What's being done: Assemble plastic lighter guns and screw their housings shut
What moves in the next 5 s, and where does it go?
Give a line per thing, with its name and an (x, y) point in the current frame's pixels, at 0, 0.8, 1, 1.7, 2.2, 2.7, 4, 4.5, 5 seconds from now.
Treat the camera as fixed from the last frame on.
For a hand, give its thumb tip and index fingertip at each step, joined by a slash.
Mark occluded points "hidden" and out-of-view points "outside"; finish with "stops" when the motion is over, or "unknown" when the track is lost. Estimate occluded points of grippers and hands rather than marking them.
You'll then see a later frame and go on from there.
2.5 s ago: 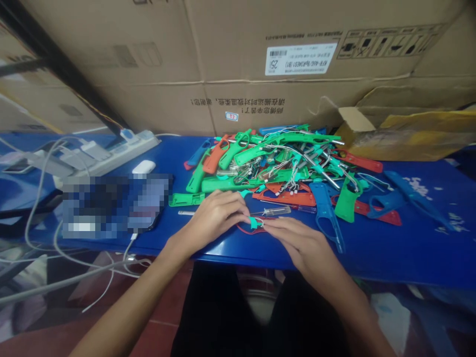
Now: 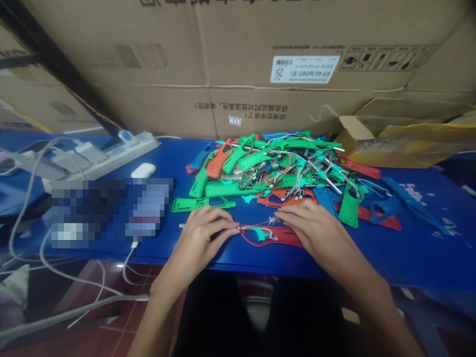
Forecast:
left hand: (237, 231)/(240, 230) (238, 233)/(240, 233) (237, 232)/(240, 233) (237, 232)/(241, 232) (238, 231)/(241, 231) (238, 231)/(240, 230) (248, 230)/(248, 231) (249, 234)/(249, 232) (246, 230)/(243, 216)
right hand: (289, 221)/(272, 216) (290, 233)/(277, 229) (291, 235)/(275, 231) (287, 239)/(275, 234) (287, 239)/(274, 232) (281, 247)/(274, 227) (275, 240)/(265, 228) (268, 238)/(259, 230) (321, 227)/(311, 215)

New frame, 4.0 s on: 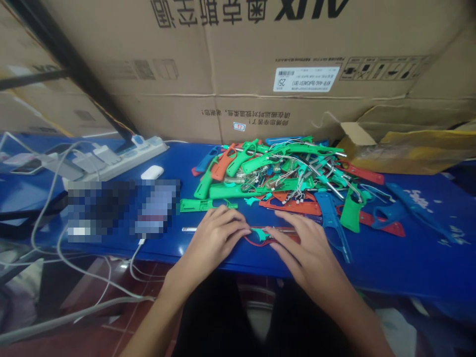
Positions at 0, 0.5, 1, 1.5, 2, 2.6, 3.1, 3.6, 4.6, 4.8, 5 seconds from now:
red housing cover: (382, 224) (382, 224) (382, 224) (382, 224) (382, 224) (382, 224) (395, 238) (351, 236) (270, 233) stops
left hand: (249, 231)/(250, 232) (250, 235)/(251, 233) (247, 231)/(245, 217) (238, 216)/(240, 205) (243, 219)/(243, 198) (235, 214)/(235, 197) (210, 208)/(222, 190) (227, 229)/(231, 214) (237, 231)/(242, 224) stops
right hand: (276, 242)/(266, 230) (269, 240)/(260, 231) (321, 231)/(312, 218) (367, 234)/(345, 219) (372, 234)/(361, 218) (385, 244)/(385, 232) (409, 254)/(399, 245) unknown

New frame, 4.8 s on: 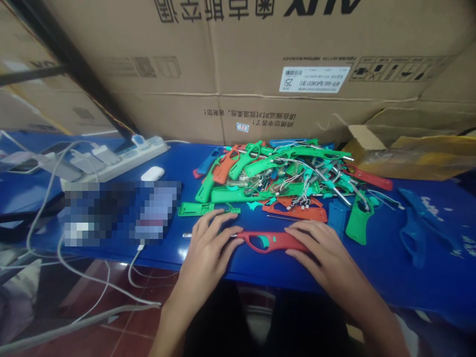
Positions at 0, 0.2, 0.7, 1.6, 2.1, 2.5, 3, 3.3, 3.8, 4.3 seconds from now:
red lighter body with metal barrel: (257, 241) (258, 241) (260, 243) (281, 238) (259, 260) (307, 304) (292, 264) (294, 274) (323, 274) (341, 273)
red housing cover: (275, 241) (276, 240) (276, 241) (295, 264) (268, 339) outside (292, 303) (295, 312) (347, 311) (372, 300)
left hand: (240, 239)/(245, 230) (240, 239)/(247, 229) (239, 238)/(248, 231) (116, 336)/(161, 253) (273, 255)/(285, 277) (332, 313)/(329, 339) (309, 276)/(310, 289) (322, 289)/(314, 325) (351, 278)/(348, 295) (352, 279)/(343, 256)
right hand: (290, 250)/(285, 232) (291, 250)/(285, 232) (295, 248)/(282, 241) (295, 284)/(294, 260) unknown

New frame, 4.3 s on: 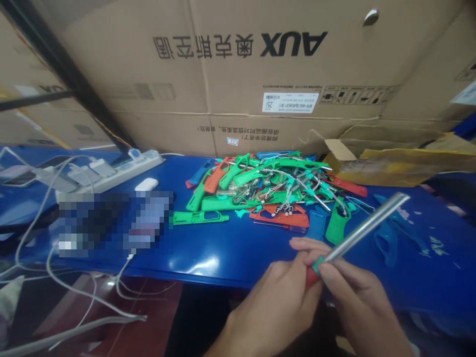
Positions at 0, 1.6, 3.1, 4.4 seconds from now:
red lighter body with metal barrel: (314, 273) (244, 228) (216, 210) (209, 209)
red housing cover: (309, 280) (239, 246) (220, 226) (219, 233)
left hand: (324, 277)/(320, 258) (265, 253)/(242, 274) (232, 218)/(242, 236) (213, 212)/(230, 229)

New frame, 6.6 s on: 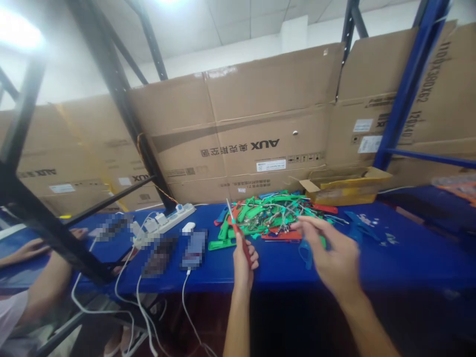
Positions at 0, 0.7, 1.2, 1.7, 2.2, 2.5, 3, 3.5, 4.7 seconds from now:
red lighter body with metal barrel: (238, 233) (242, 234) (244, 223) (249, 225) (247, 226) (247, 224) (249, 223) (253, 221) (242, 225)
red housing cover: (243, 247) (246, 246) (248, 236) (253, 236) (254, 237) (256, 237) (256, 237) (257, 230) (249, 236)
screwdriver with red and purple handle: (287, 241) (287, 241) (292, 248) (291, 245) (293, 244) (290, 244) (292, 246) (293, 248) (274, 237)
left hand: (248, 233)/(250, 232) (238, 230)/(255, 240) (244, 227)/(255, 228) (246, 227)/(262, 228) (250, 228)/(261, 228) (252, 227)/(262, 228) (253, 227)/(264, 230) (259, 227)/(267, 231) (248, 227)/(258, 230)

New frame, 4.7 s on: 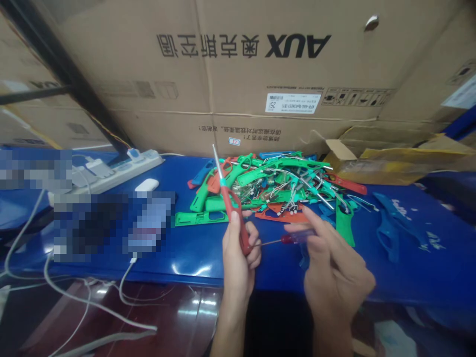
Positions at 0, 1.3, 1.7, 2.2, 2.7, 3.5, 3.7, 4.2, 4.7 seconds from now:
red lighter body with metal barrel: (228, 202) (237, 200) (238, 198) (237, 199) (241, 198) (241, 198) (238, 199) stops
red housing cover: (238, 223) (245, 220) (244, 216) (242, 214) (244, 210) (243, 209) (242, 210) stops
screwdriver with red and purple handle: (287, 239) (298, 237) (297, 238) (292, 236) (295, 239) (294, 238) (292, 234) stops
left hand: (239, 210)/(254, 214) (248, 211)/(260, 213) (248, 210)/(260, 213) (248, 210)/(259, 214) (253, 211)/(261, 215) (252, 211)/(260, 217) (250, 210)/(258, 215) (248, 209)/(256, 214) (245, 209)/(256, 214)
right hand: (305, 234)/(311, 206) (306, 231)/(318, 211) (306, 232)/(317, 214) (305, 236)/(314, 209) (306, 232)/(311, 218) (306, 230)/(308, 217) (307, 231)/(310, 213) (298, 236)/(307, 220) (298, 232)/(305, 218)

